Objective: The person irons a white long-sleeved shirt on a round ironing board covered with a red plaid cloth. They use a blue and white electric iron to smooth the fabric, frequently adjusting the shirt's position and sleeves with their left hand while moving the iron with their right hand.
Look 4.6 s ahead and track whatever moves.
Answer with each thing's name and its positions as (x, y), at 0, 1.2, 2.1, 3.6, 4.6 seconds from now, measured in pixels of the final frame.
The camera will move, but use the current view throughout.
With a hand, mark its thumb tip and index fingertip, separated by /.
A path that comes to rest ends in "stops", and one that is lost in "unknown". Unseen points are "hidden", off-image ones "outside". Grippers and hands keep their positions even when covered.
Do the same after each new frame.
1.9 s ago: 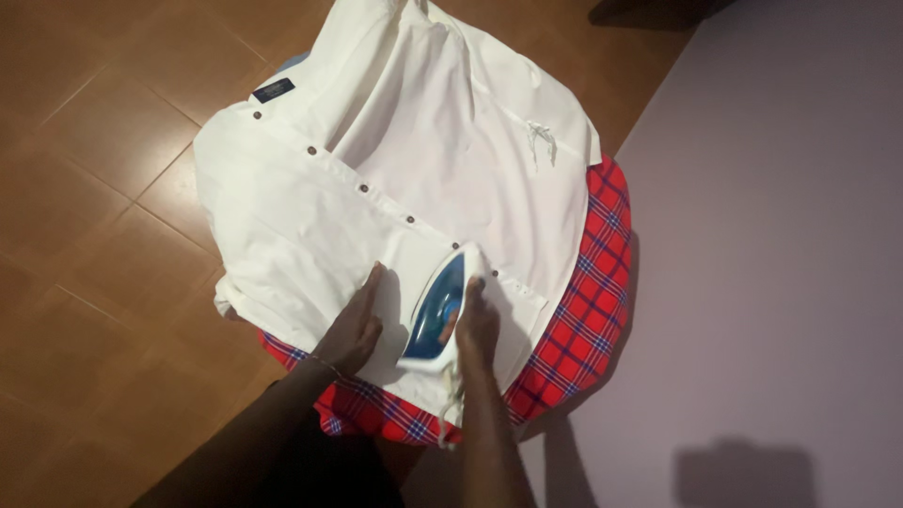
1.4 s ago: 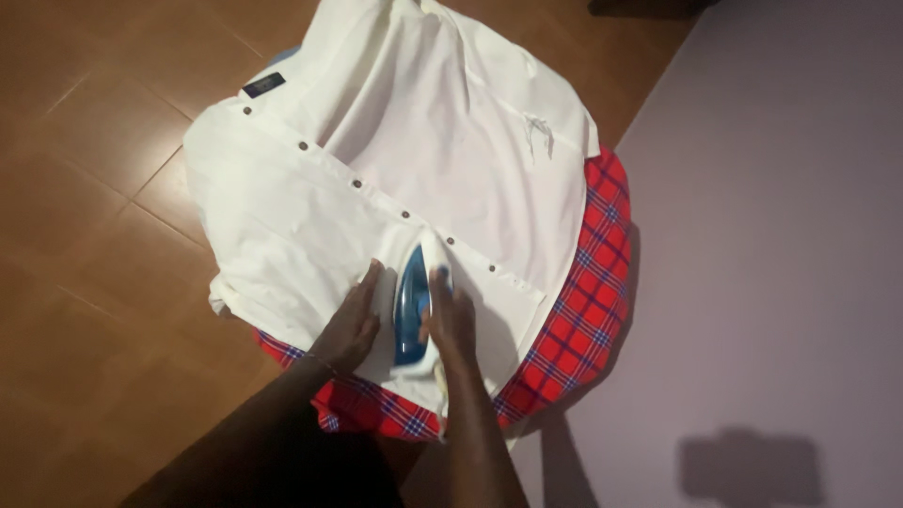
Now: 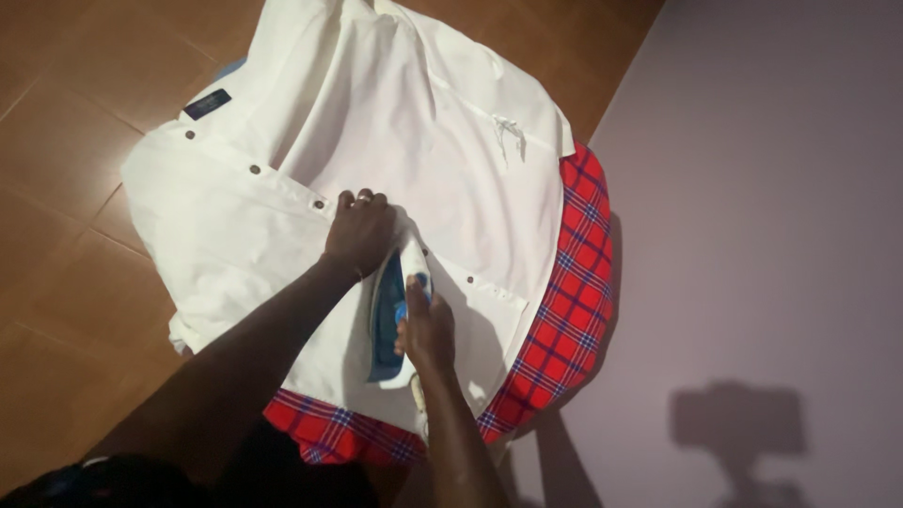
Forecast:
blue and white electric iron: (398, 310) (454, 369) (443, 379) (396, 357) (363, 364)
white long-sleeved shirt: (360, 206) (347, 210) (347, 210) (349, 172) (349, 184)
left hand: (390, 231)/(385, 222) (429, 331)/(428, 281) (418, 325)/(427, 294) (329, 330)/(320, 357) (271, 335)/(278, 346)
right hand: (412, 274)/(409, 296) (491, 336)/(470, 358) (455, 351)/(451, 374) (374, 351)/(385, 352) (341, 351)/(354, 347)

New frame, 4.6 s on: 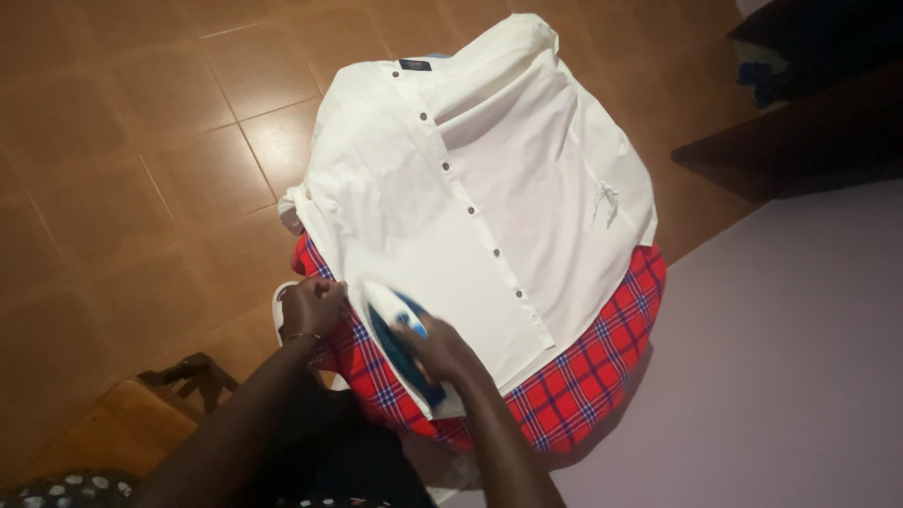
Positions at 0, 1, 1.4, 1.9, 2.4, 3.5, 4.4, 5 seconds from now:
blue and white electric iron: (405, 344) (415, 361) (494, 385) (452, 322) (436, 262) (443, 235) (450, 323) (454, 354)
left hand: (340, 284)/(338, 296) (371, 323)/(356, 344) (384, 345)/(370, 352) (393, 347)/(377, 357) (377, 313)/(375, 329) (369, 287)/(361, 290) (352, 282)/(339, 287) (393, 347)/(384, 332)
right hand: (397, 322)/(402, 328) (415, 330)/(410, 345) (525, 360)/(510, 371) (470, 279)/(458, 303) (465, 221)/(447, 247) (477, 197)/(457, 221) (448, 292)/(452, 308) (456, 324)/(455, 338)

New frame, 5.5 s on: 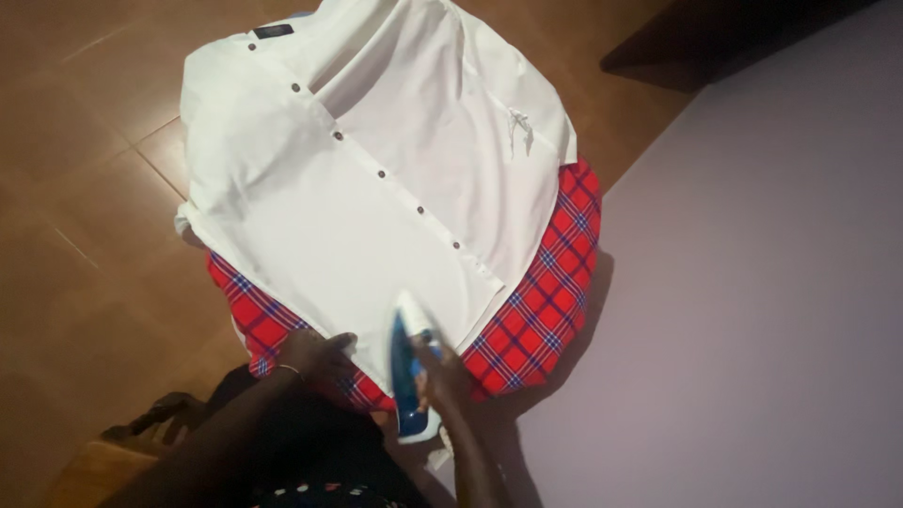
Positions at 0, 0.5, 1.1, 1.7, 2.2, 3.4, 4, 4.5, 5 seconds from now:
blue and white electric iron: (416, 367) (438, 344) (411, 278) (369, 295) (450, 341) (591, 369) (422, 300) (382, 272) (357, 264)
white long-sleeved shirt: (381, 162) (380, 159) (379, 168) (391, 171) (380, 171) (423, 186) (401, 173) (387, 176) (387, 176)
left hand: (343, 349)/(351, 339) (350, 351)/(343, 339) (335, 342)/(346, 358) (328, 328)/(331, 335) (340, 335)/(333, 344) (445, 356)/(440, 354) (259, 257)/(273, 248) (216, 223)/(215, 219) (288, 213)/(283, 204)
right hand: (416, 338)/(426, 348) (458, 309)/(448, 328) (439, 239)/(423, 260) (370, 255)/(381, 264) (482, 311)/(463, 330) (628, 360)/(606, 369) (427, 274)/(426, 300) (392, 235)/(390, 260) (371, 230)/(367, 258)

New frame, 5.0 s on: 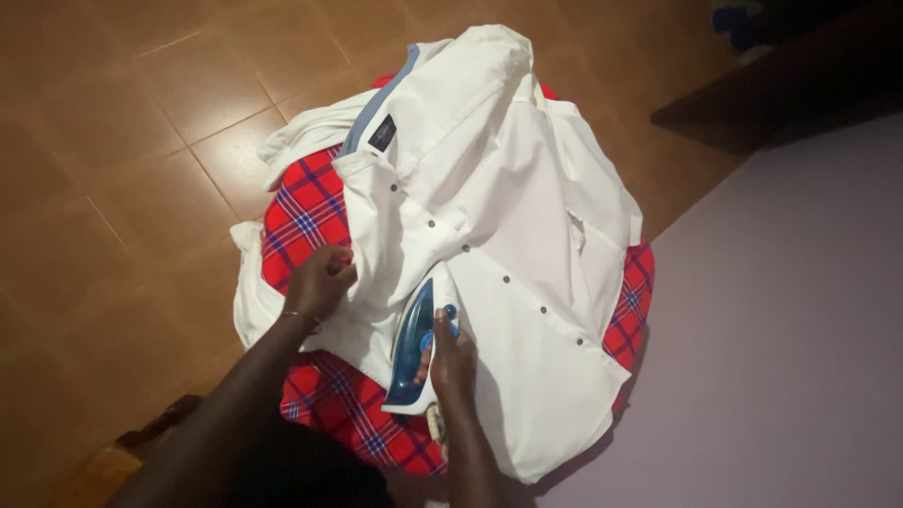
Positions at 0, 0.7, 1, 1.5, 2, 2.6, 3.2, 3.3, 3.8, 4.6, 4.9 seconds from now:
blue and white electric iron: (422, 343) (426, 346) (434, 343) (442, 301) (425, 344) (437, 332) (480, 330) (466, 352) (419, 338) (395, 358) (408, 380)
white long-sleeved shirt: (459, 243) (468, 237) (471, 245) (471, 242) (471, 257) (461, 268) (467, 249) (465, 257) (467, 256) (452, 244) (469, 254)
left hand: (352, 271)/(346, 260) (383, 257)/(388, 251) (444, 201)/(428, 164) (418, 185)/(409, 175) (401, 298)/(397, 291) (399, 388)/(400, 406) (423, 399)/(407, 428) (420, 400)/(398, 426) (365, 363)/(372, 364) (318, 339)/(324, 333) (305, 378)/(315, 356)
right hand: (442, 309)/(431, 334) (443, 315)/(429, 338) (452, 314)/(439, 334) (452, 266)/(446, 287) (434, 306)/(428, 332) (454, 293)/(449, 312) (515, 298)/(493, 327) (500, 313)/(480, 345) (429, 301)/(425, 328) (391, 331)/(397, 348) (394, 364)/(403, 373)

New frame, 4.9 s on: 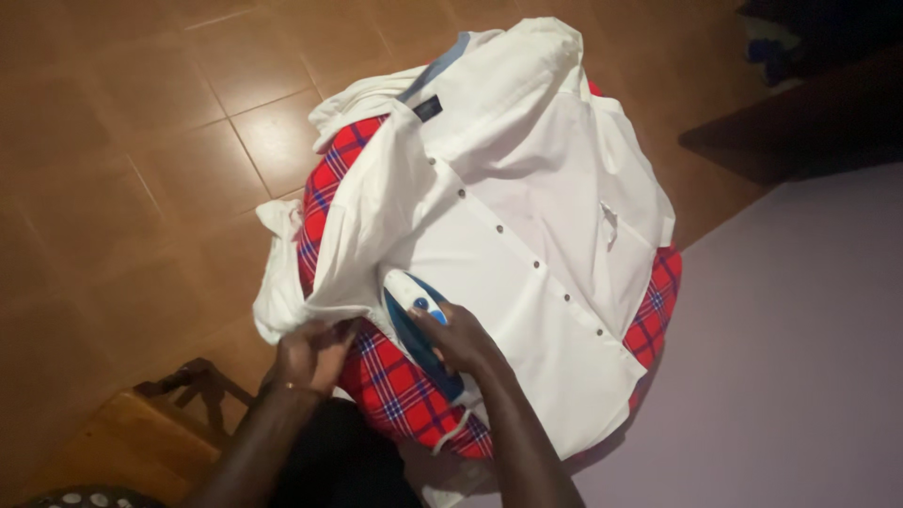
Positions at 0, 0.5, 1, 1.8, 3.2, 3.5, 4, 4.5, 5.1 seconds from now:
blue and white electric iron: (422, 327) (419, 336) (481, 326) (460, 310) (430, 277) (421, 259) (416, 247) (412, 224) (391, 277)
left hand: (323, 318)/(333, 302) (365, 323)/(371, 333) (392, 334)/(386, 351) (423, 361)/(425, 386) (324, 182)/(315, 184) (345, 159)/(340, 138) (344, 148)/(365, 130) (373, 166)/(354, 151) (359, 162)/(351, 143)
right hand: (411, 308)/(417, 323) (401, 323)/(413, 322) (497, 292)/(490, 316) (465, 278)/(463, 301) (447, 244)/(436, 263) (442, 224)/(433, 243) (441, 216)/(428, 241) (425, 189)/(417, 218) (386, 267)/(391, 281)

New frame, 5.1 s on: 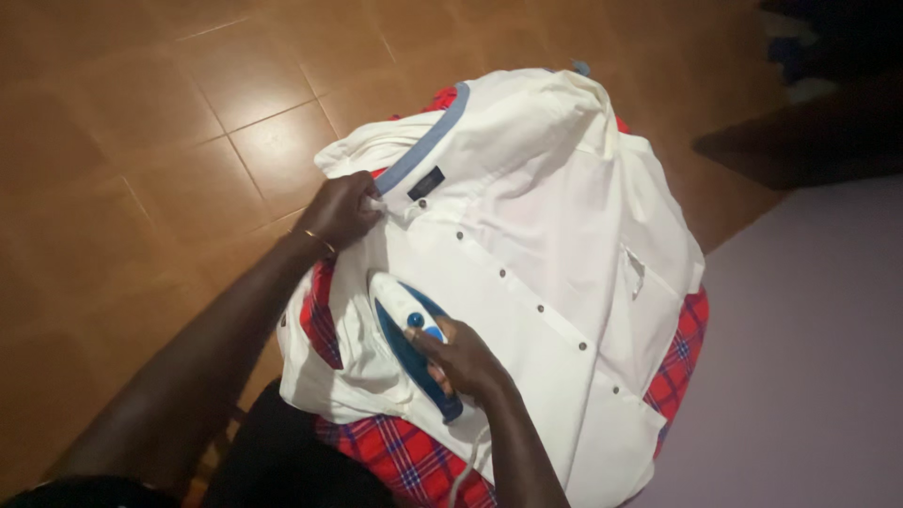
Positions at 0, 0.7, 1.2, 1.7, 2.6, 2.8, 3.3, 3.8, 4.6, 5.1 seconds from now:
blue and white electric iron: (416, 339) (404, 333) (424, 307) (439, 384) (378, 239) (374, 276) (378, 284) (375, 284) (364, 313) (362, 315)
white long-sleeved shirt: (519, 286) (519, 292) (516, 282) (527, 282) (518, 270) (518, 266) (514, 264) (516, 273) (521, 279) (513, 270)
left hand: (381, 215)/(373, 196) (340, 264)/(324, 264) (338, 241)/(338, 228) (422, 218)/(424, 211) (339, 288)/(325, 290) (335, 282)/(320, 283) (334, 280)/(319, 282) (319, 283)/(315, 284) (309, 284)/(302, 283) (316, 271)/(307, 281)
right hand: (412, 331)/(416, 341) (393, 317)/(404, 331) (426, 277)/(426, 301) (432, 381)/(438, 388) (377, 195)/(380, 224) (364, 240)/(374, 270) (372, 243)/(384, 278) (361, 253)/(380, 280) (346, 295)/(371, 318) (346, 296)/(365, 314)

